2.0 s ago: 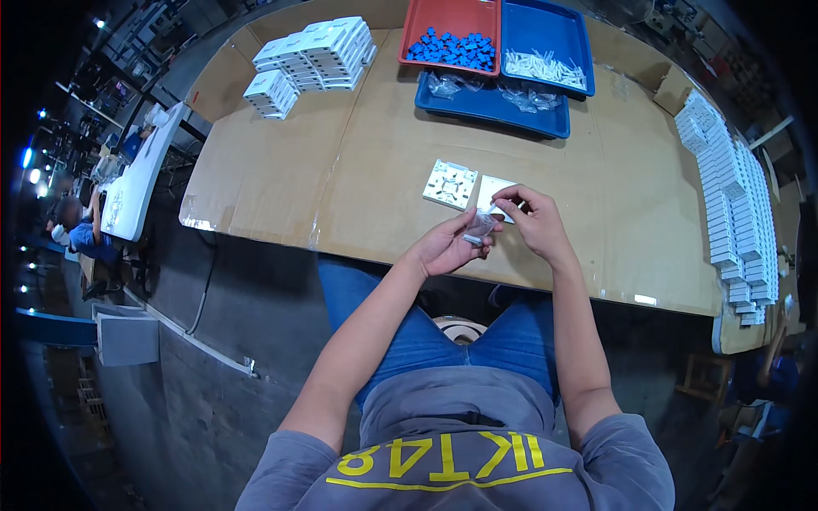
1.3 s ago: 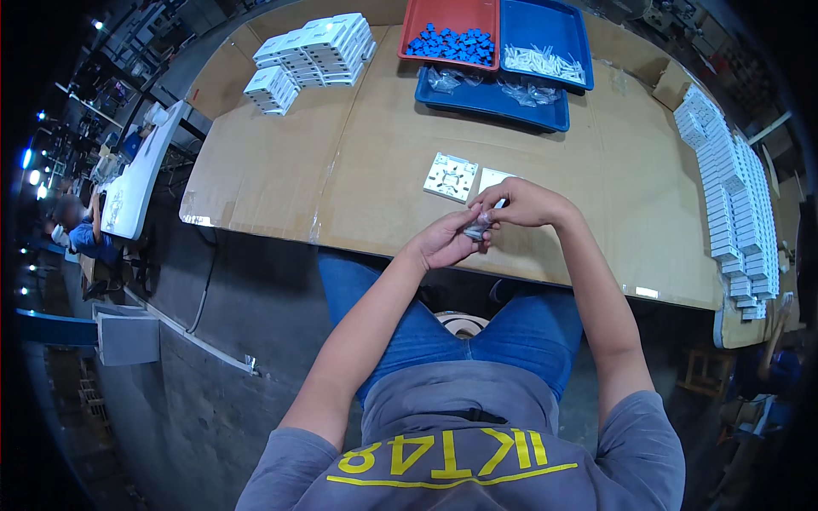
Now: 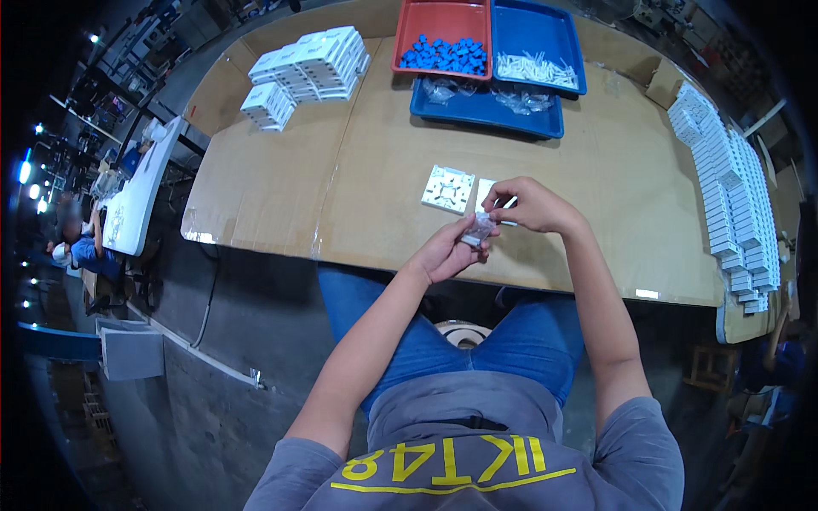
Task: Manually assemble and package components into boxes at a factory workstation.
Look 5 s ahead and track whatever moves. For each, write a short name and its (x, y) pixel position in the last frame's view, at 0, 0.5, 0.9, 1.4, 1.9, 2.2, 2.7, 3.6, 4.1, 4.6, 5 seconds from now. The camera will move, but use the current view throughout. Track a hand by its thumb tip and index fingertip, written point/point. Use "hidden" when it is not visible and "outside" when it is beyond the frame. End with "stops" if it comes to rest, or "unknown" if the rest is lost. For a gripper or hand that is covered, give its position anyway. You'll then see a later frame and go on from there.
thin white plastic stick: hidden hidden hidden (560, 47) (533, 181) (501, 217) hidden hidden hidden hidden hidden
left hand: (468, 213)/(492, 219) (464, 218)/(494, 224) (469, 219)/(498, 226) (465, 219)/(495, 226) (462, 210)/(494, 215) (469, 219)/(494, 224) (470, 216)/(489, 223) (479, 226)/(498, 235) (493, 239)/(497, 230) (472, 232)/(475, 227) (469, 233)/(473, 230)
right hand: (496, 217)/(491, 213) (539, 121)/(537, 119) (555, 70)/(556, 63) (566, 47)/(567, 45) (539, 178)/(540, 173) (507, 216)/(508, 211) (485, 224)/(484, 221) (497, 221)/(502, 218) (507, 219)/(514, 205) (499, 236)/(497, 228) (498, 234)/(496, 230)

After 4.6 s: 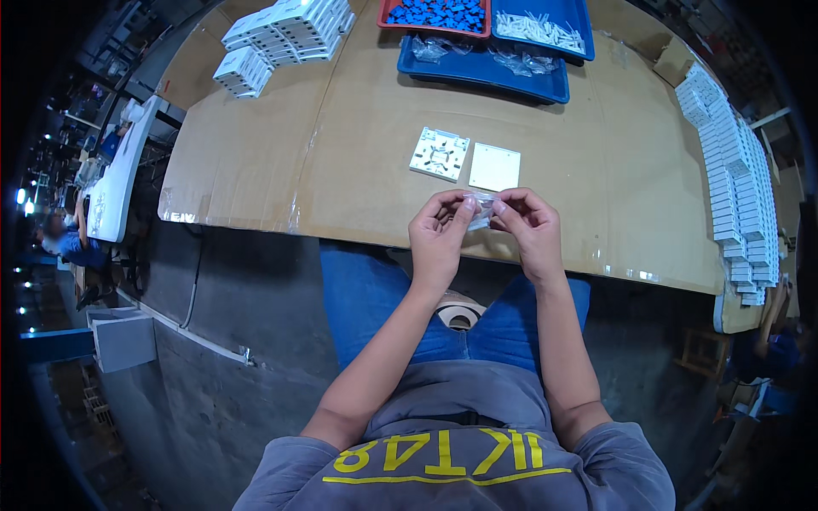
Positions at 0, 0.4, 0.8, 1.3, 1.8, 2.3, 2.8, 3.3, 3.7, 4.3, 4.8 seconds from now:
small clear plastic bag: (481, 211) (478, 214) (482, 219) (484, 224) (490, 227) (483, 225) (486, 226) (487, 228) (485, 227) (478, 223) (475, 223)
left hand: (467, 201)/(470, 195) (463, 202)/(468, 199) (467, 206)/(470, 204) (474, 213)/(472, 207) (486, 221)/(484, 213) (475, 217)/(474, 211) (474, 212)/(476, 206) (480, 221)/(480, 215) (483, 222)/(483, 214) (462, 213)/(466, 209) (451, 216)/(466, 223)
right hand: (498, 206)/(495, 197) (497, 204)/(494, 199) (499, 210)/(498, 206) (496, 212)/(497, 207) (492, 221)/(495, 213) (493, 218)/(494, 210) (504, 216)/(504, 214) (494, 219)/(493, 215) (494, 219)/(493, 217) (493, 219)/(492, 215) (499, 223)/(492, 212)

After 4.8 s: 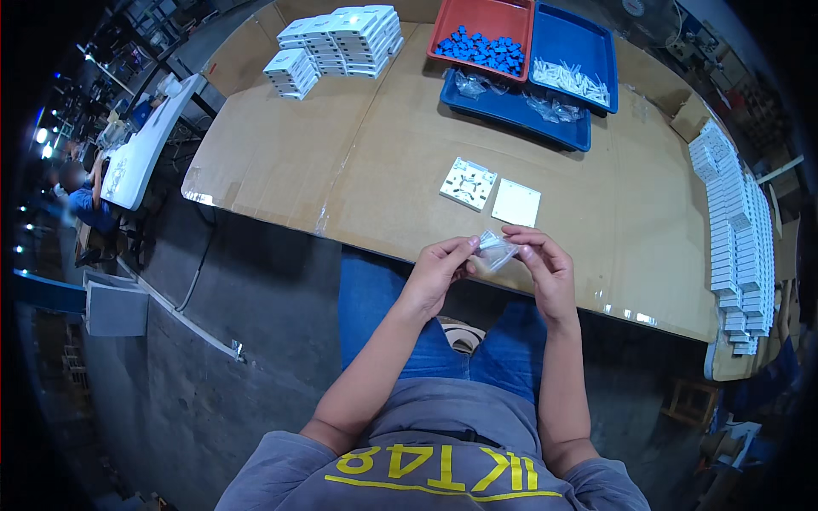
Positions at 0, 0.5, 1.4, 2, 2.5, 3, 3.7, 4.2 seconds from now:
small clear plastic bag: (495, 250) (494, 241) (485, 239) (480, 249) (473, 212) (469, 187) (469, 201) (469, 200)
left hand: (473, 241)/(485, 250) (477, 239)/(480, 234) (477, 244)/(470, 221) (470, 246)/(472, 234) (463, 218)/(463, 206) (460, 182)/(457, 182) (459, 223)/(457, 201) (457, 222)/(460, 195)
right hand: (517, 252)/(512, 241) (509, 246)/(507, 229) (498, 250)/(507, 218) (496, 248)/(492, 238) (485, 219)/(488, 206) (480, 191)/(483, 185) (487, 204)/(488, 204) (493, 198)/(491, 195)

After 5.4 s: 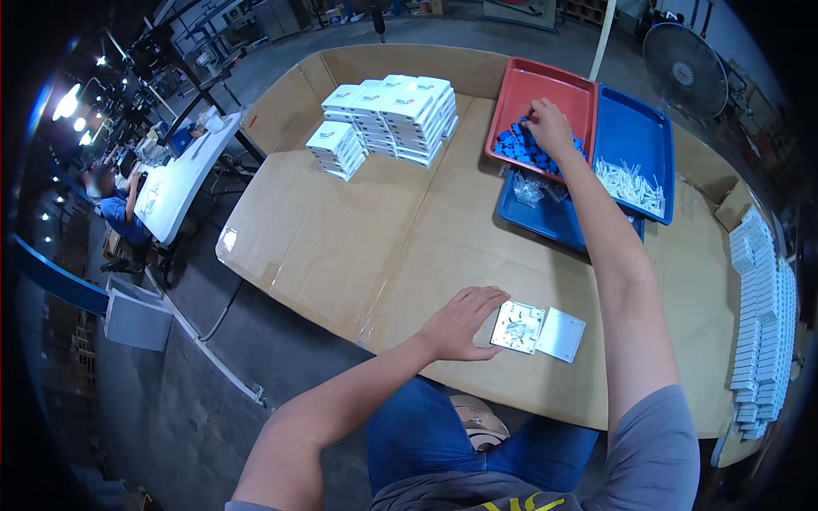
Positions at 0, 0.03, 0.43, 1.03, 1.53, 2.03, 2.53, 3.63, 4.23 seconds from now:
small blue plastic connector: (525, 114) (525, 114) (607, 149) (615, 275) (526, 307) (510, 305) stops
left hand: (499, 347)/(507, 296) (499, 347)/(507, 295) (496, 349)/(505, 299) (494, 341)/(502, 298) (495, 344)/(500, 293) (497, 343)/(502, 294) (498, 345)/(502, 293) (493, 343)/(502, 295) (530, 343)/(501, 299)
right hand: (528, 118)/(530, 109) (530, 117)/(532, 107) (608, 160)/(623, 161) (622, 290)/(621, 262) (520, 319)/(525, 293) (512, 314)/(514, 297) (510, 314)/(511, 300) (510, 326)/(513, 304) (549, 355)/(560, 325)

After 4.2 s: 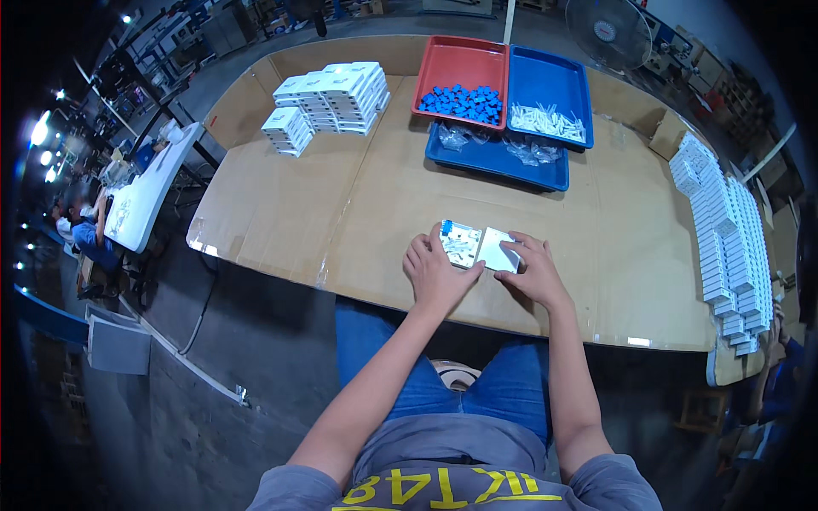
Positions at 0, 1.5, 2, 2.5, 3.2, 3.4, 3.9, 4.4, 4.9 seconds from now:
small clear plastic bag: (460, 248) (453, 294) (470, 303) (470, 309) (480, 313) (478, 315) (477, 313) (476, 312) hidden
white square box base: (459, 244) (456, 297) (471, 307) (472, 310) (481, 316) (479, 318) (478, 317) (477, 316) (472, 321)
white square box lid: (500, 250) (550, 247) (489, 279) (471, 294) (470, 297) (470, 298) (472, 298) (472, 295) (471, 312)
small blue plastic connector: (446, 227) (477, 309) (492, 322) (492, 324) (501, 329) (498, 331) (497, 330) (496, 326) hidden
left hand: (478, 266)/(441, 227) (427, 276)/(468, 269) (440, 284)/(484, 285) (442, 287)/(481, 281) (454, 294)/(487, 290) stops
right hand: (500, 277)/(504, 248) (587, 239)/(550, 209) (494, 274)/(477, 256) (473, 300)/(461, 281) (476, 296)/(467, 294) (474, 295)/(465, 297) (470, 294)/(467, 305) (467, 292)/(465, 304) (472, 312)/(464, 297)

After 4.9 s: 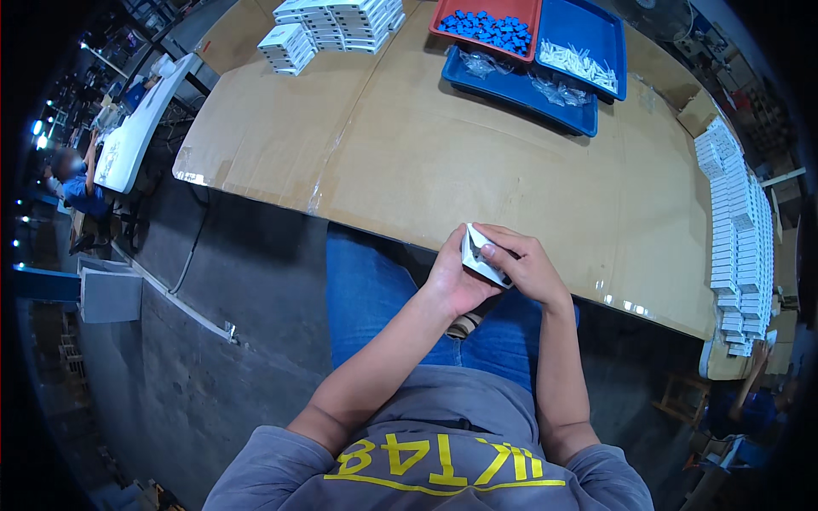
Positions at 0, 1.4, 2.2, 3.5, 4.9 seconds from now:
white square box base: (478, 261) (479, 274) (509, 252) (502, 254) (502, 270)
white square box lid: (486, 249) (492, 272) (506, 275) (498, 275) (499, 282)
left hand: (465, 226)/(498, 230) (470, 231)/(502, 237) (503, 266)/(507, 246) (498, 267)/(499, 241) (498, 290)/(500, 255)
right hand: (482, 251)/(473, 232) (479, 311)/(484, 250) (529, 271)/(525, 243) (509, 276)/(514, 251) (508, 290)/(517, 265)

